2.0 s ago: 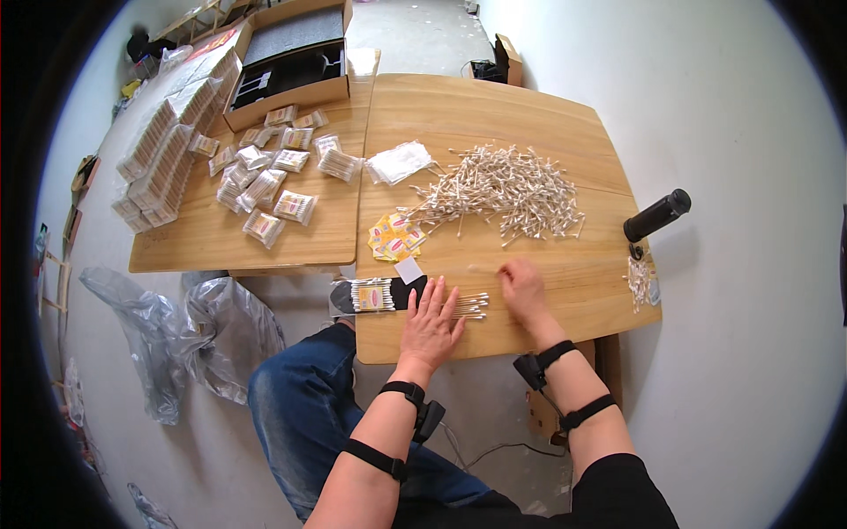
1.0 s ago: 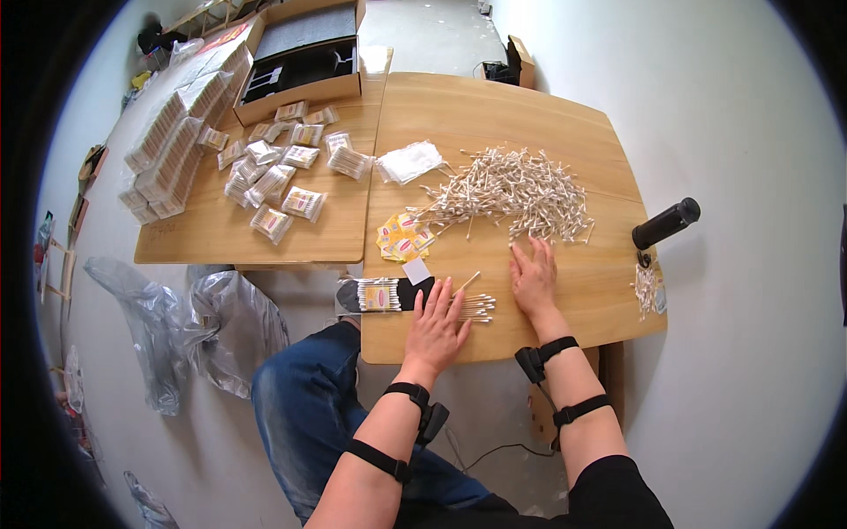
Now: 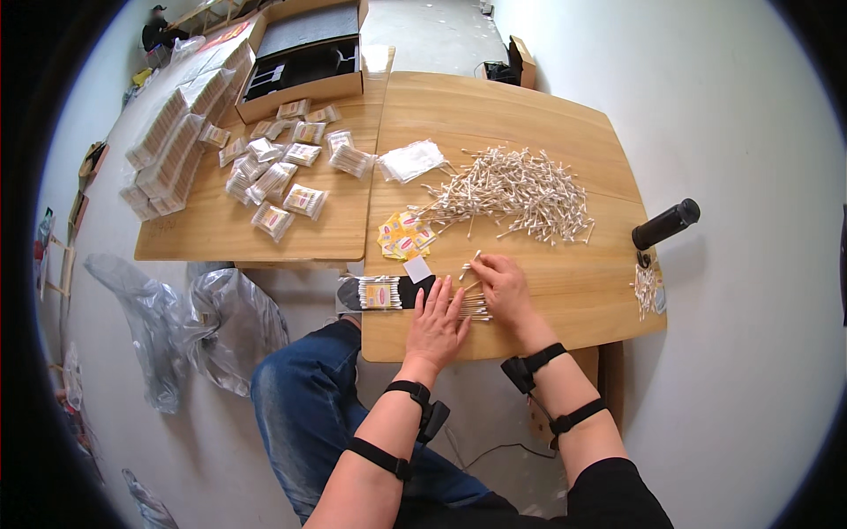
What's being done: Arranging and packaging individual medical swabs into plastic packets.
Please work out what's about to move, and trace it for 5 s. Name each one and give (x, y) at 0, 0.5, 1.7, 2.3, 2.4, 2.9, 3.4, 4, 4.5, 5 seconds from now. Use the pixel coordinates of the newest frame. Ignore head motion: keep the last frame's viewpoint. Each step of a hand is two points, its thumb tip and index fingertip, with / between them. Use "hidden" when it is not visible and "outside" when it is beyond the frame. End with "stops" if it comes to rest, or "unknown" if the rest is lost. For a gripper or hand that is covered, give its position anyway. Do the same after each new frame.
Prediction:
bunch of cotton swabs: (472, 305) (472, 302) (466, 298) (464, 296) (463, 295) (444, 283) (425, 272) (419, 280) (414, 287) (421, 284)
left hand: (469, 318)/(459, 288) (469, 317)/(458, 284) (468, 316)/(456, 282) (466, 313)/(451, 281) (463, 309)/(449, 279) (383, 288)/(374, 269) (382, 288)/(367, 267) (382, 288)/(368, 262) (388, 289)/(372, 263) (424, 308)/(414, 276)
right hand: (486, 279)/(474, 264) (485, 287)/(485, 285) (470, 319)/(483, 283) (468, 313)/(476, 280) (467, 312)/(477, 279) unknown

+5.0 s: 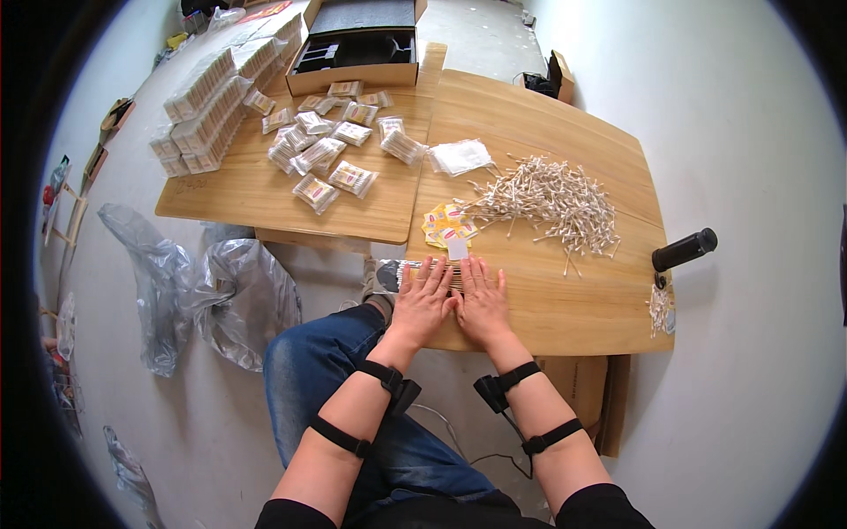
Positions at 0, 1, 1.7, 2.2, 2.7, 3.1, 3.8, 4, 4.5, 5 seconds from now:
bunch of cotton swabs: (455, 276) (460, 278) hidden hidden (446, 279) (435, 278) (433, 279) (427, 279) (416, 277) hidden
left hand: (455, 300)/(449, 268) (461, 302)/(452, 268) (423, 270)/(409, 249) (410, 269)/(396, 252) (408, 268)/(396, 250) (409, 268)/(397, 250) (398, 252)/(391, 267) (400, 252)/(392, 267) (397, 254)/(391, 265) (407, 270)/(398, 249)

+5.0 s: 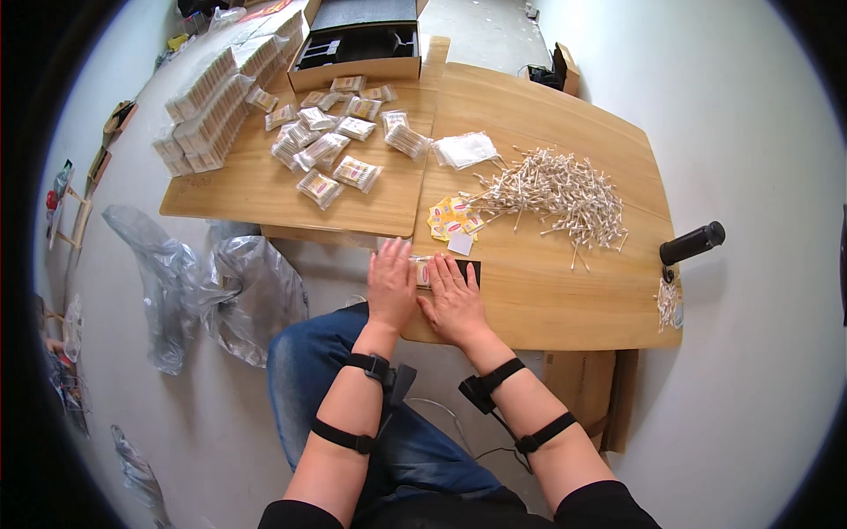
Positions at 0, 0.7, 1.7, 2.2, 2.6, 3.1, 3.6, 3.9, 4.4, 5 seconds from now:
bunch of cotton swabs: hidden hidden hidden hidden (543, 253) (511, 280) (497, 280) (498, 277) (493, 298) (501, 301)
left hand: (409, 266)/(401, 245) (433, 277)/(419, 244) (488, 303)/(482, 274) (498, 307)/(491, 276) (491, 305)/(486, 275) (486, 296)/(482, 271) (485, 301)/(485, 277) (485, 297)/(485, 276) (476, 297)/(478, 276) (494, 312)/(494, 289)
right hand: (420, 300)/(433, 262) (500, 294)/(515, 268) (502, 272)/(507, 249) (502, 219)/(498, 203) (549, 263)/(549, 244) (515, 300)/(527, 273) (488, 324)/(493, 299) (505, 306)/(507, 283) (509, 309)/(509, 298) (505, 306)/(509, 292)

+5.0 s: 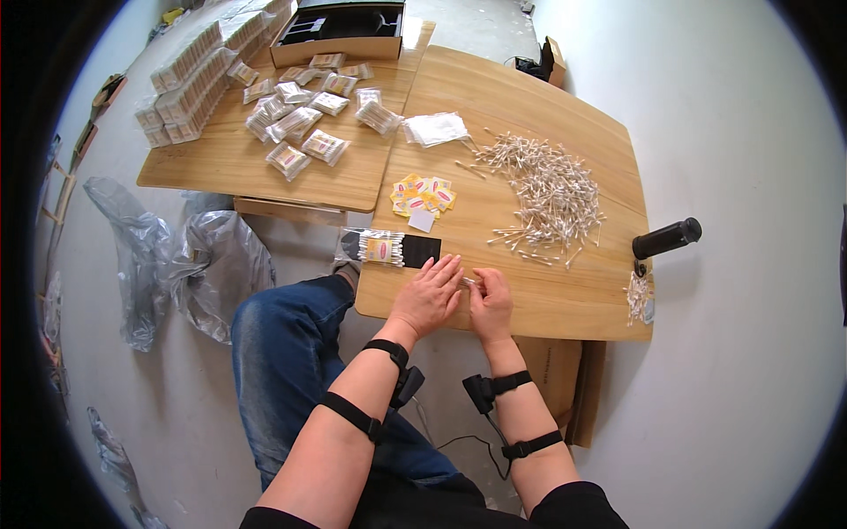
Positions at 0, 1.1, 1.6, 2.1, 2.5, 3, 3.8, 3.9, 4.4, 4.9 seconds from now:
right hand: (469, 287)/(474, 273) (486, 289)/(482, 280) (489, 294)/(484, 279) (496, 292)/(493, 276) (499, 263)/(514, 237) (498, 258)/(499, 238) (487, 258)/(485, 255) (485, 266)/(480, 263) (509, 274)/(509, 272) (537, 264)/(547, 244)

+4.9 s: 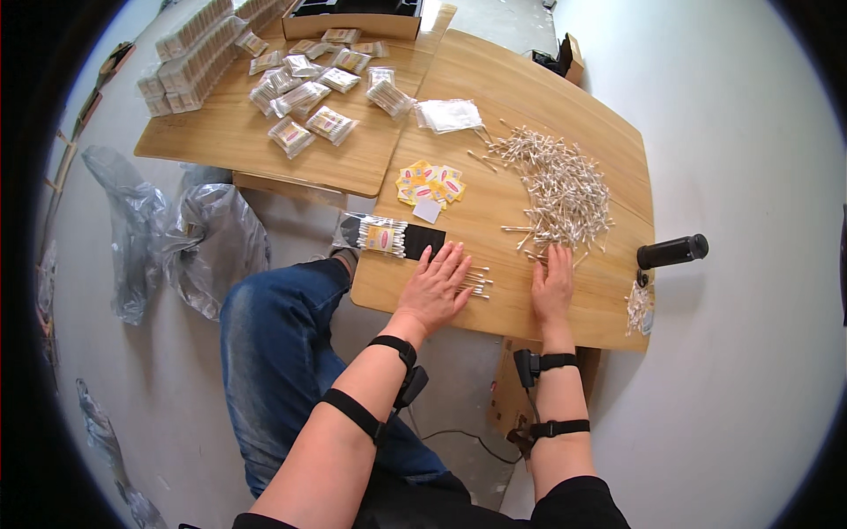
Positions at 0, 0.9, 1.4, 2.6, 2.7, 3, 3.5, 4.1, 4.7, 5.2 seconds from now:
right hand: (540, 264)/(552, 245) (493, 258)/(496, 256) (488, 258)/(486, 256) (482, 255)/(485, 253) (486, 254)/(489, 253) (504, 260)/(505, 260) (485, 277)/(491, 258) (470, 285)/(485, 253) (462, 281)/(473, 249) (462, 280)/(476, 249)

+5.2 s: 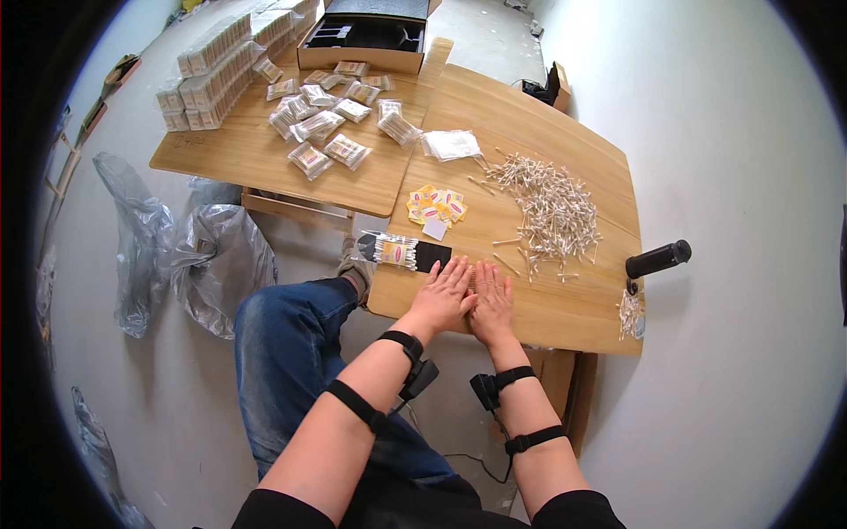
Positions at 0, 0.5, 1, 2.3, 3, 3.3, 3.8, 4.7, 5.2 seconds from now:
bunch of cotton swabs: (471, 282) (447, 271) (417, 258) hidden hidden hidden hidden hidden hidden
small bunch of cotton swabs: hidden hidden hidden (506, 256) (466, 275) (465, 295) (467, 299) (477, 295) (475, 295)
left hand: (472, 296)/(467, 266) (387, 240)/(377, 228) (388, 242)/(380, 228) (439, 279)/(448, 257) (463, 283)/(464, 257) (460, 282)/(460, 271) (462, 284)/(457, 275) (466, 296)/(467, 268) (466, 296)/(466, 268)
right hand: (466, 294)/(479, 265) (453, 282)/(468, 256) (417, 273)/(434, 245) (517, 289)/(537, 266) (472, 286)/(475, 269) (480, 257)/(482, 247) (517, 281)/(524, 275) (547, 281)/(557, 262) (516, 285)/(518, 278)

